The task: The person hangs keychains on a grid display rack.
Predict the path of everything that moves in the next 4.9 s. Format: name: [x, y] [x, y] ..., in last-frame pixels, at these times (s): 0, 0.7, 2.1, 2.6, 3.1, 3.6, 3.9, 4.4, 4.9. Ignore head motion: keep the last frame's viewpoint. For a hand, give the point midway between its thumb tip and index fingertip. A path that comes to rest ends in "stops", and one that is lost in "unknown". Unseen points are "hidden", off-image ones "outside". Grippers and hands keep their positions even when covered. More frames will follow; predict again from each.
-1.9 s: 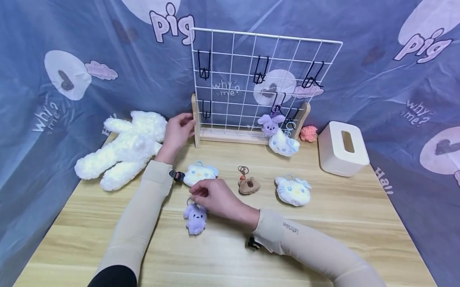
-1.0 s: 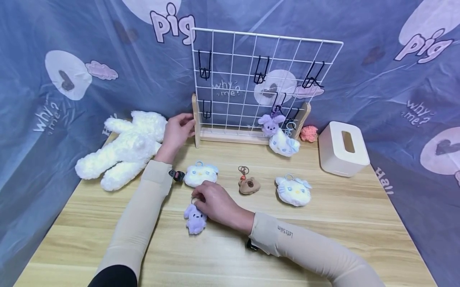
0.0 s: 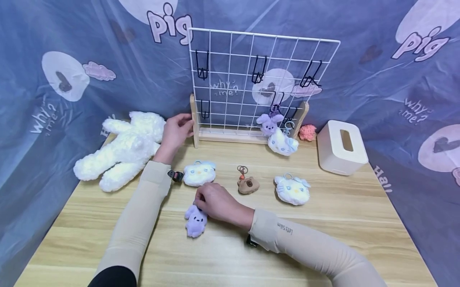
purple plush bunny keychain: [195, 222] [197, 220] [194, 201] [195, 191] [196, 178] [203, 162] [205, 152] [204, 144] [204, 138]
right hand: [199, 205] [198, 199] [195, 188] [197, 178] [199, 163] [207, 144] [210, 135] [210, 127] [209, 120]

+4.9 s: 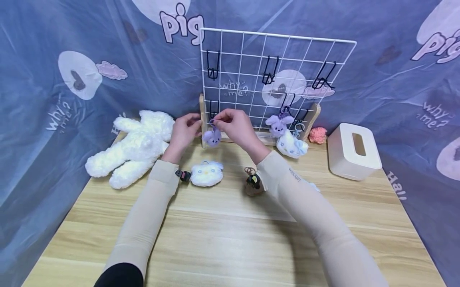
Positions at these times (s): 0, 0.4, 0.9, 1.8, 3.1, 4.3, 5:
right hand: [218, 121] [219, 120] [220, 119] [221, 117] [271, 143] [312, 168] [305, 179]

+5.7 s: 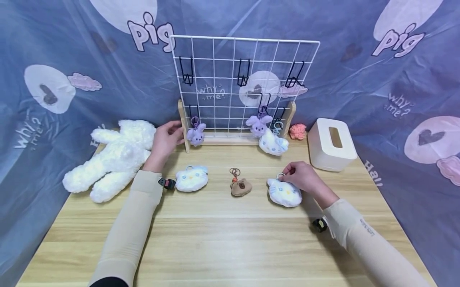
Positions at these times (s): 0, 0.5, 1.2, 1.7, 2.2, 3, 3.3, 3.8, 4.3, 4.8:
white plush cat keychain: [285, 193] [285, 194] [286, 194] [286, 185] [286, 182] [283, 170] [285, 170] [287, 159] [290, 142] [292, 124]
right hand: [287, 178] [290, 178] [293, 167] [299, 163] [300, 160] [298, 157] [300, 152] [302, 139] [306, 117] [312, 94]

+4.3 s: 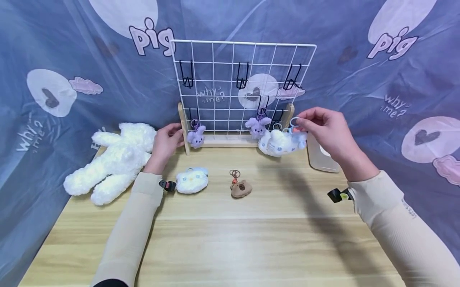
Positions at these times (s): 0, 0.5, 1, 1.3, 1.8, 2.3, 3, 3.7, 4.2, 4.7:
white plush cat keychain: [288, 142] [290, 124] [292, 115] [290, 115] [288, 113] [284, 110] stops
right hand: [304, 118] [309, 96] [310, 86] [307, 87] [305, 84] [301, 81] [301, 80] [306, 85] [297, 96] [278, 109]

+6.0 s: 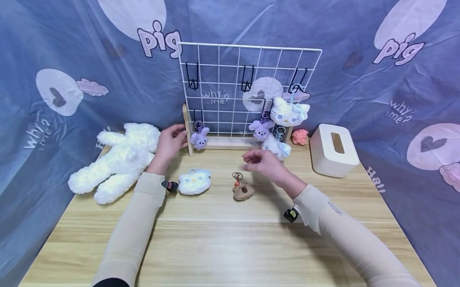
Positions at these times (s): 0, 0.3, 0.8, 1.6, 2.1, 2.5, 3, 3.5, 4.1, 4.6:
brown plush capybara keychain: [244, 192] [244, 192] [244, 192] [244, 192] [244, 192] [244, 192] [244, 191] [242, 186] [242, 173] [243, 159]
right hand: [247, 164] [244, 171] [241, 176] [243, 179] [242, 179] [243, 178] [246, 174] [249, 168] [250, 155] [250, 140]

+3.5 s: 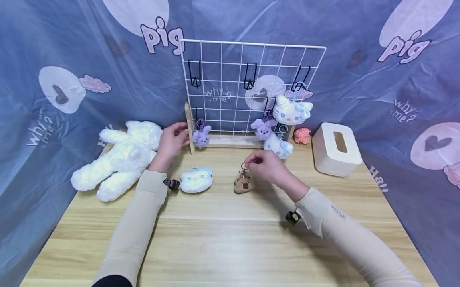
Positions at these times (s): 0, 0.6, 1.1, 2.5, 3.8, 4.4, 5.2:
brown plush capybara keychain: [244, 184] [244, 172] [246, 158] [251, 115] [245, 110] [243, 107] [242, 105]
right hand: [251, 167] [252, 154] [252, 139] [260, 86] stops

